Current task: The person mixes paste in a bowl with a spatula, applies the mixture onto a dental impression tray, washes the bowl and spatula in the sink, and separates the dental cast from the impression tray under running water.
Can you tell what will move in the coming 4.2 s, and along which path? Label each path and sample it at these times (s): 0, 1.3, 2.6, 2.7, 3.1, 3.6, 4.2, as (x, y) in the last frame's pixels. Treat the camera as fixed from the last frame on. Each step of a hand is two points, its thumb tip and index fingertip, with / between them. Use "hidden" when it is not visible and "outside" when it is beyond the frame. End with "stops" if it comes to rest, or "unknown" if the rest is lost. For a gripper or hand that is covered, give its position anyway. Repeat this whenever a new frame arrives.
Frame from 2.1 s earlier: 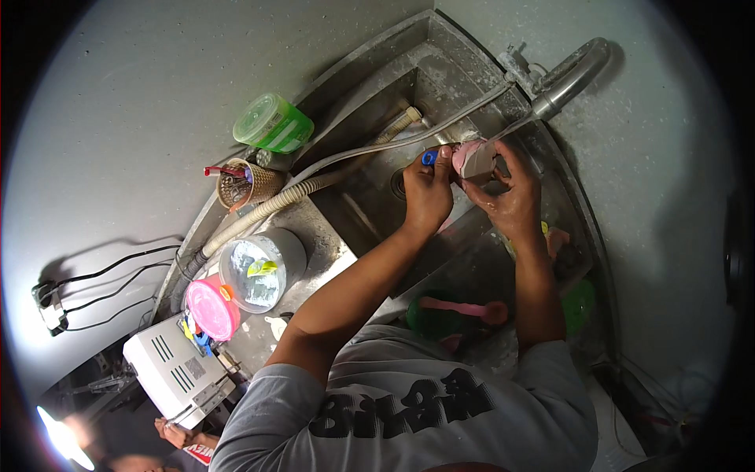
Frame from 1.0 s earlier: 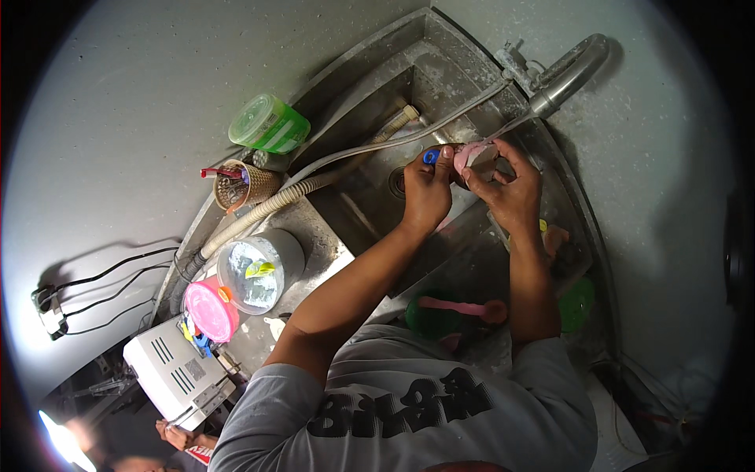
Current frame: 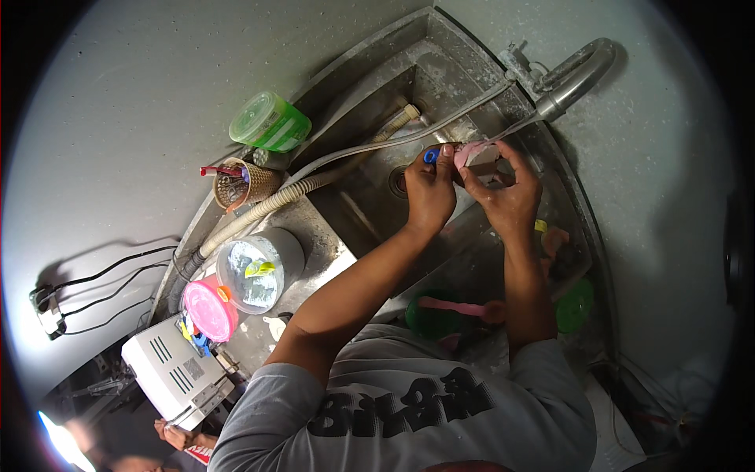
blue impression tray with pink paste: (462, 157) (463, 157) (462, 158) (462, 158) (462, 159) (466, 158) (492, 145)
dental cast on metal articulator: (484, 162) (484, 162) (485, 162) (485, 162) (483, 167) (488, 167) (553, 182)
left hand: (448, 142)/(458, 150) (448, 145)/(457, 148) (448, 145)/(458, 149) (446, 144)/(458, 148) (445, 143)/(458, 153) (450, 145)/(464, 148) (466, 121)/(482, 119)
right hand: (467, 169)/(496, 140) (468, 170)/(496, 142) (467, 172)/(496, 142) (466, 172)/(495, 143) (469, 173)/(494, 143) (477, 173)/(503, 145) (567, 186)/(571, 151)

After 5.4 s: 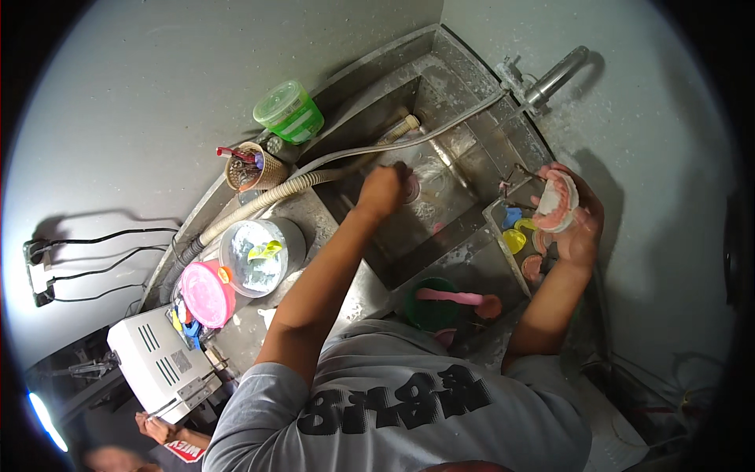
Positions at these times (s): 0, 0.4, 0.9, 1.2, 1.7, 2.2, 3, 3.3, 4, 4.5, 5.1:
blue impression tray with pink paste: (408, 186) (395, 193) (362, 201) (348, 244) (262, 365) (255, 395) (221, 375) (213, 378) (216, 392) (238, 385) (246, 390)
dental cast on metal articulator: (554, 202) (564, 211) (562, 247) (542, 282) (503, 281) (505, 252) (433, 243) (433, 257) (475, 247) (462, 249) (459, 253)
left hand: (410, 174)/(407, 174) (386, 184)/(384, 182) (366, 206)/(356, 199) (334, 230)/(332, 234) (214, 341)/(234, 349) (213, 370)/(228, 374) (210, 383)/(218, 372) (206, 389)/(209, 379) (198, 394)/(209, 393) (219, 387)/(221, 380) (223, 385)/(228, 380)
right hand: (574, 204)/(558, 161) (606, 213)/(551, 166) (610, 250)/(552, 195) (594, 289)/(533, 232) (548, 289)/(487, 230) (542, 256)/(486, 200) (456, 242)/(401, 196) (454, 259)/(397, 209) (503, 247)/(445, 195) (485, 251)/(431, 200) (481, 253)/(431, 205)

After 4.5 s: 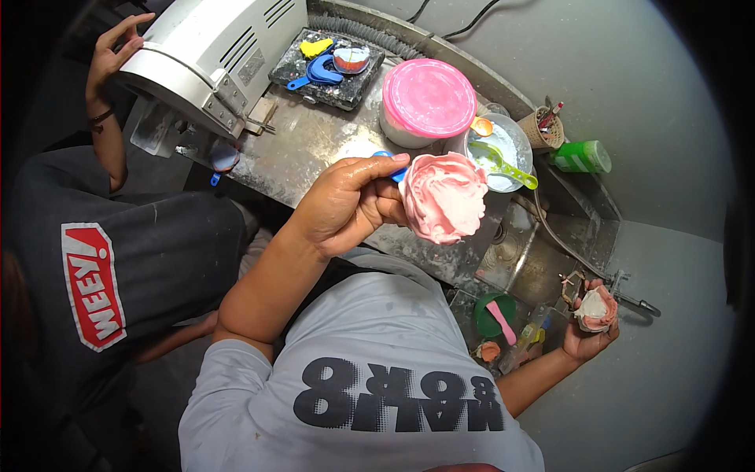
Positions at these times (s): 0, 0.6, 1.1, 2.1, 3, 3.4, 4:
blue impression tray with pink paste: (442, 196) (436, 210) (420, 227) (311, 176) (292, 137) (294, 141) (274, 181)
left hand: (385, 156)/(413, 161) (390, 162)/(420, 172) (398, 168)/(421, 180) (283, 164)/(296, 170) (267, 152)/(285, 128) (266, 162)/(285, 133) (251, 190)/(264, 184)

